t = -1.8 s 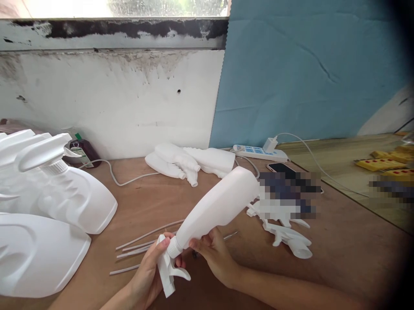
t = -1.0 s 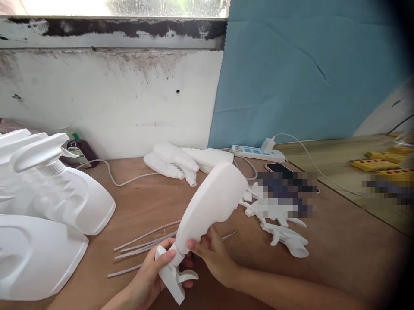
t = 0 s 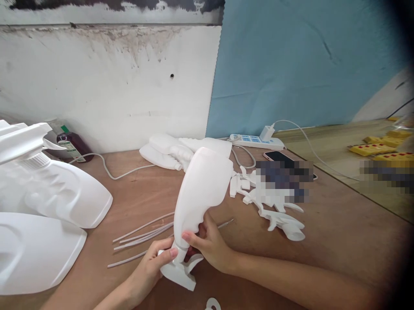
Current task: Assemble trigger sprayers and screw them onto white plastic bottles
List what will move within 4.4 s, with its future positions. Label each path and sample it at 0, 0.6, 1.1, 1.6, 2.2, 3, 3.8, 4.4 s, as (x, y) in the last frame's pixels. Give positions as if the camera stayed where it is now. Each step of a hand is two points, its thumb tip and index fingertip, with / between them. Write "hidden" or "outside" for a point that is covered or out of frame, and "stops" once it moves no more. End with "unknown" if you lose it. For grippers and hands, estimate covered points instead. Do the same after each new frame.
white spray bottle with trigger: (196, 202) (194, 204) (194, 203) (193, 202) (193, 204) (200, 209) (225, 246) (206, 229)
left hand: (180, 249)/(190, 250) (181, 248)/(193, 250) (182, 250)/(194, 245) (183, 251)/(191, 235) (189, 263)/(196, 235) (179, 248)/(188, 236) unknown
right hand: (183, 233)/(188, 218) (182, 236)/(186, 221) (181, 237)/(186, 221) (183, 235)/(186, 221) (183, 241)/(185, 222) (182, 248)/(182, 241) (214, 256)/(192, 247) (208, 270)/(186, 239)

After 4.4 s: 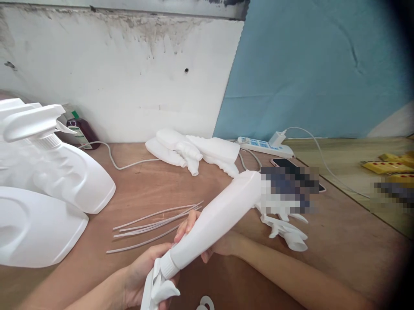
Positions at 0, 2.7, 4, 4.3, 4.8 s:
white spray bottle with trigger: (207, 227) hidden (153, 212) (154, 214) (150, 216)
right hand: (208, 267)/(187, 235) (188, 275)/(174, 267) (184, 274)/(164, 235) (179, 272)/(165, 244) (177, 272)/(163, 240)

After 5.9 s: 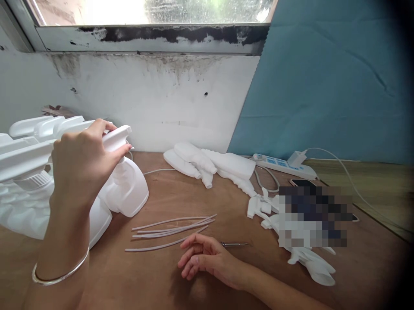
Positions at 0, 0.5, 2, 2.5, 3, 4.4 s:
clear-handled screwdriver: (228, 245) (228, 245) (228, 245) (228, 245) (240, 235) (231, 234)
right hand: (191, 264)/(184, 249) (191, 263)/(185, 250) outside (188, 303)/(168, 280) (203, 282)/(187, 253) outside/(204, 283)

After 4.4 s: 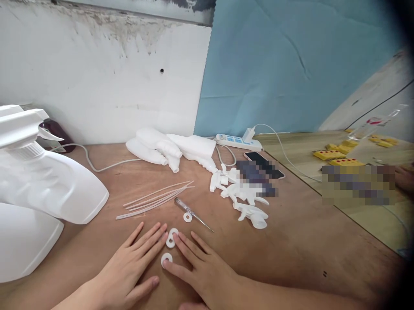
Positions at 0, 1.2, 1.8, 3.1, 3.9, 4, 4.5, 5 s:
white ring washer: (174, 233) (169, 216) (175, 212) (174, 212) stops
white ring washer: (188, 217) (188, 217) (187, 213) (174, 225) (170, 223) stops
white ring washer: (166, 259) (165, 230) (164, 230) (163, 230) (165, 232) (164, 232) (160, 224) (161, 223)
left hand: (158, 273)/(170, 236) (159, 255)/(170, 225) (159, 248)/(170, 221) (150, 240)/(162, 223) (152, 247)/(168, 238) (153, 250)/(169, 240) (147, 241)/(162, 230) (147, 235)/(158, 223)
right hand: (183, 305)/(167, 261) (178, 252)/(172, 220) (178, 250)/(172, 222) (179, 242)/(171, 231) (178, 244)/(166, 225) stops

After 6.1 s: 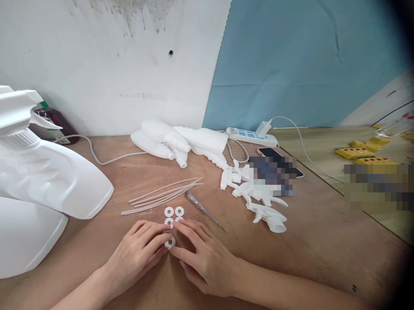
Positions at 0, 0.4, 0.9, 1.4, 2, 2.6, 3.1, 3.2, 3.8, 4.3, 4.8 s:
white trigger sprayer head: (228, 177) (228, 177) (228, 177) (233, 172) (206, 184) (205, 190) (187, 246) (182, 246) (178, 240) (172, 256) (170, 260)
white ring washer: (170, 243) (173, 235) (173, 235) (173, 235) (174, 235) (169, 251) (167, 256) (163, 255) (163, 260) (167, 272) (167, 267)
left hand: (164, 244)/(173, 239) (161, 243)/(169, 243) (160, 244)/(169, 246) (158, 243)/(169, 246) (157, 244)/(174, 237) (165, 251)/(167, 259) (159, 255)/(166, 257) (158, 254)/(163, 255) (161, 256)/(164, 255) (166, 264)/(169, 263) (165, 263)/(163, 265)
right hand: (186, 263)/(170, 248) (188, 255)/(172, 241) (194, 238)/(182, 229) (227, 186)/(223, 180) (219, 198)/(203, 189) (212, 192)/(205, 183) (187, 258)/(186, 237) (183, 265)/(181, 238) (185, 253)/(176, 229) (171, 273)/(165, 251) (169, 273)/(165, 248)

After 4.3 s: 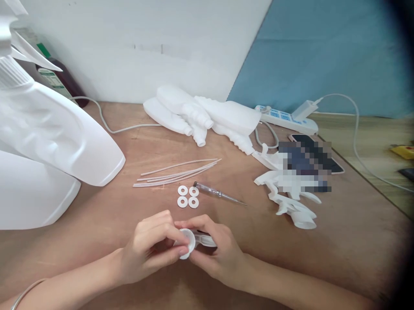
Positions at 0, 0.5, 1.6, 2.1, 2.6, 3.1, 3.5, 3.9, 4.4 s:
white ring washer: (184, 253) (185, 249) (184, 244) (186, 239) (186, 243) (186, 239) (186, 237) (186, 238) (186, 242)
left hand: (183, 245)/(187, 244) (182, 244)/(181, 246) (183, 246)/(184, 240) (182, 242)/(189, 243) (183, 246)/(190, 244) (184, 248)/(185, 242) (184, 245)/(184, 234) (181, 241)/(189, 234) (178, 243)/(189, 245)
right hand: (186, 253)/(182, 231) (185, 252)/(183, 228) (190, 252)/(182, 243) (190, 250)/(181, 247) (192, 252)/(182, 247) (189, 252)/(188, 227) (188, 251)/(187, 226) (188, 251)/(188, 228) (189, 252)/(187, 232)

